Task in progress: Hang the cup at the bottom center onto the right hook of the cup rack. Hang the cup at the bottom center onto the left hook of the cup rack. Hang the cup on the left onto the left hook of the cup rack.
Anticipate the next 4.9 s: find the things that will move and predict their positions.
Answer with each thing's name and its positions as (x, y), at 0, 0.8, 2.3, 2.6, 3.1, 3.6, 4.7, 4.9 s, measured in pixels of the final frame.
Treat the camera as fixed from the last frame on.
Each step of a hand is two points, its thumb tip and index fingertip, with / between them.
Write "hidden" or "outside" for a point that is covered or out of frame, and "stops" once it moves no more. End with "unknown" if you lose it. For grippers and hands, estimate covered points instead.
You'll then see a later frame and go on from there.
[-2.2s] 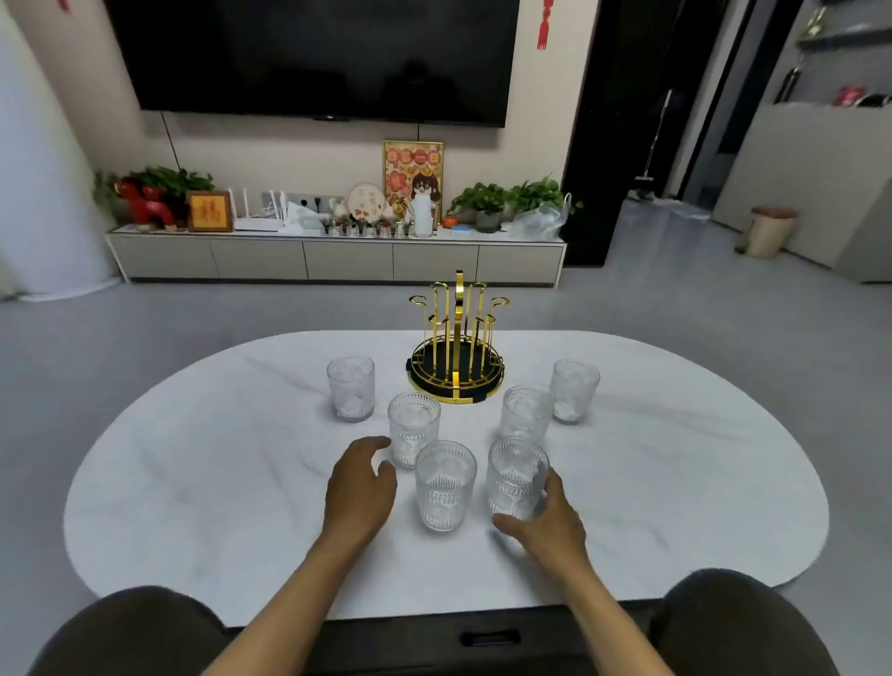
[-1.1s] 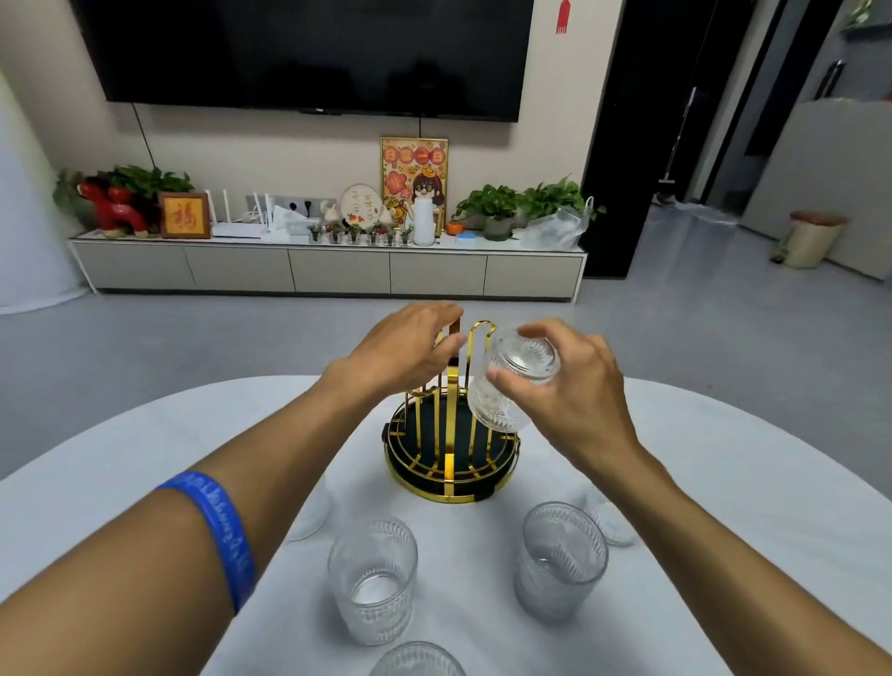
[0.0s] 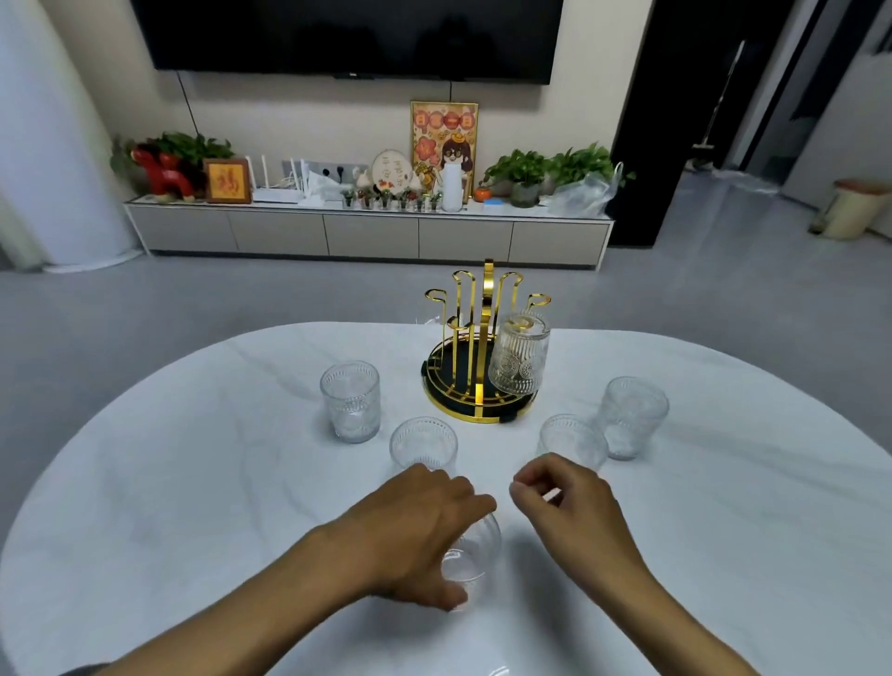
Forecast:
clear ribbed glass cup: (467, 555) (591, 244) hidden (543, 309) stops
clear ribbed glass cup: (424, 449) (424, 449) (424, 449) (424, 449) (424, 449) (439, 371) (456, 346) (454, 348)
left hand: (469, 582)/(495, 496) (493, 255)/(506, 241) (497, 269)/(505, 267) (498, 268)/(505, 264) (465, 420)/(458, 376) (459, 417)/(406, 342) (481, 378)/(446, 311) (442, 386)/(410, 317)
right hand: (517, 482)/(516, 489) (600, 219)/(617, 205) (508, 321)/(496, 294) (500, 342)/(495, 309) (503, 354)/(505, 324) (462, 339)/(447, 349) (517, 309)/(483, 261) (509, 308)/(486, 262)

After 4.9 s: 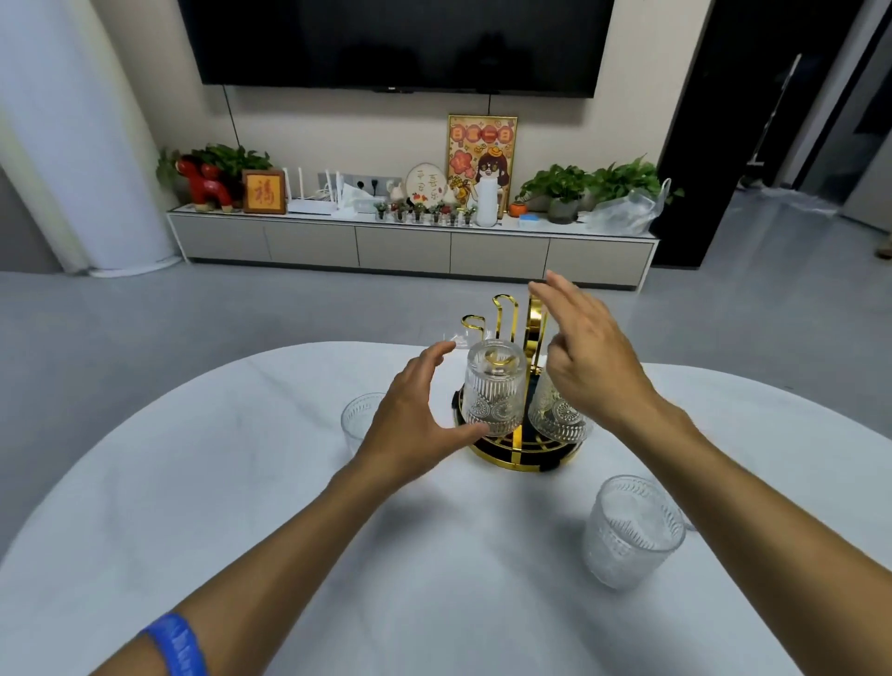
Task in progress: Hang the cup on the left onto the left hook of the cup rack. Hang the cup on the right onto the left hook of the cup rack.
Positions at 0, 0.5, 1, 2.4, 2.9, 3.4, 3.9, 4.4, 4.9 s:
clear ribbed glass cup: (362, 421) (371, 440) (389, 345) (457, 344) (467, 345) stops
clear ribbed glass cup: (631, 531) (631, 531) (631, 531) (631, 531) (631, 531) (584, 479) (474, 243) (492, 271) (493, 319)
left hand: (475, 434)/(441, 351) (392, 444)/(363, 408) (382, 355)/(383, 329) (473, 359)/(449, 304) (420, 356)/(405, 311) (570, 424)/(550, 408) (503, 230)/(445, 206) (518, 279)/(489, 238) (511, 321)/(489, 281)
right hand: (558, 347)/(532, 291) (412, 453)/(426, 396) (452, 317)/(458, 317) (530, 296)/(533, 301) (592, 395)/(594, 370) (602, 482)/(618, 432) (540, 303)/(541, 275) (515, 326)/(512, 290) (522, 329)/(510, 291)

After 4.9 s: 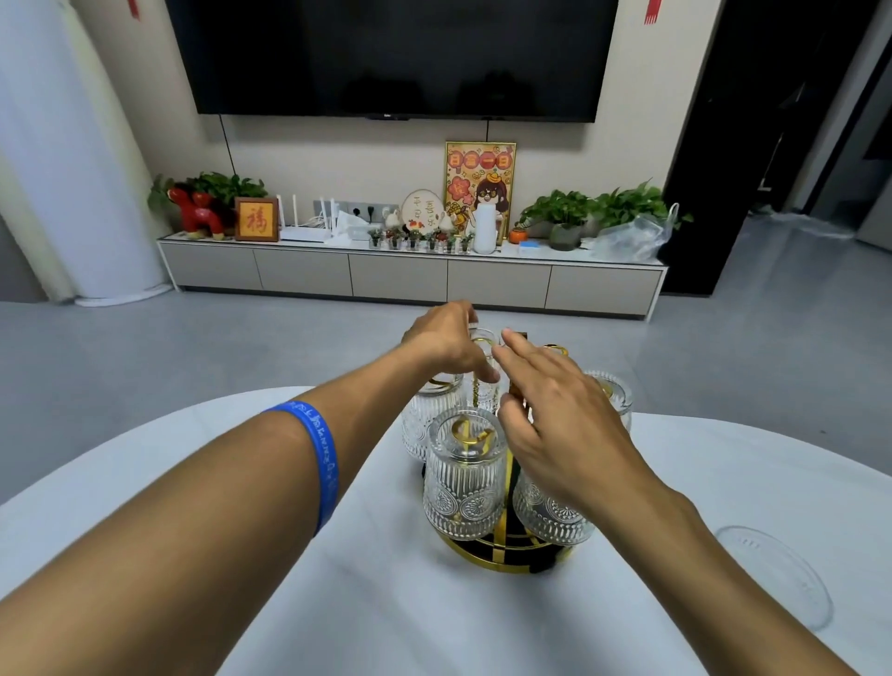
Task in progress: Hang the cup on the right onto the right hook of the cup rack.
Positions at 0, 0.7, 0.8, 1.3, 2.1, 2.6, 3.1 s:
clear ribbed glass cup: (771, 581) (771, 581) (771, 581) (685, 569) (650, 270) (554, 335) (555, 369)
left hand: (498, 371)/(474, 320) (586, 527)/(594, 469) (602, 555)/(615, 497) outside/(668, 454) (518, 355)/(530, 317) (527, 368)/(531, 336) (527, 369)/(529, 337)
right hand: (503, 391)/(490, 339) (709, 580)/(773, 490) (697, 582)/(777, 494) (673, 612)/(706, 440) (655, 222)/(682, 231) (527, 340)/(555, 297) (532, 378)/(543, 326)

